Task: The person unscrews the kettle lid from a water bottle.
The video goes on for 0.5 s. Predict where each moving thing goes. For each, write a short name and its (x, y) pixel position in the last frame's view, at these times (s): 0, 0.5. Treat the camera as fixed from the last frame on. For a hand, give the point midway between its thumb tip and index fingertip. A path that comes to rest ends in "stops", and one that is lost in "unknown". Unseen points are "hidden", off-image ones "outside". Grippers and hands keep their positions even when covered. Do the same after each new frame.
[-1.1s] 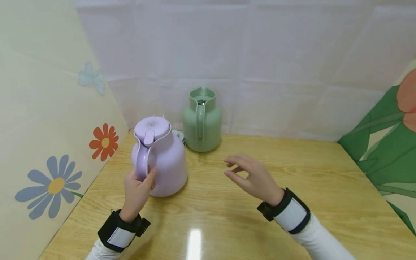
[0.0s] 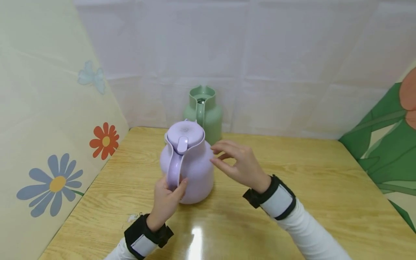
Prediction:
purple thermos kettle: (187, 167) (206, 170)
purple kettle lid: (185, 134) (206, 136)
left hand: (194, 183) (218, 186)

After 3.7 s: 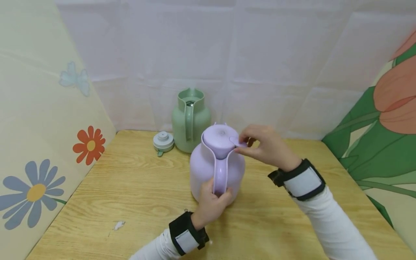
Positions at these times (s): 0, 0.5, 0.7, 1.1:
right hand: (247, 149) (248, 142) (249, 140) (249, 137)

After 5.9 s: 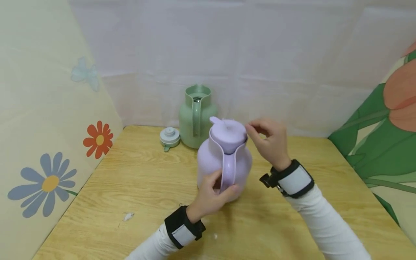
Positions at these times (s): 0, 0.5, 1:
left hand: (244, 182) (214, 161) (202, 137)
right hand: (255, 127) (257, 163) (222, 195)

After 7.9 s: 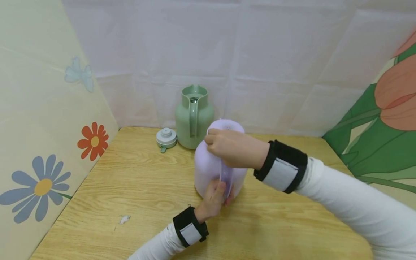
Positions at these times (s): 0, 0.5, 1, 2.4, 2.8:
right hand: (228, 152) (236, 151) (242, 151) (260, 137) (247, 133)

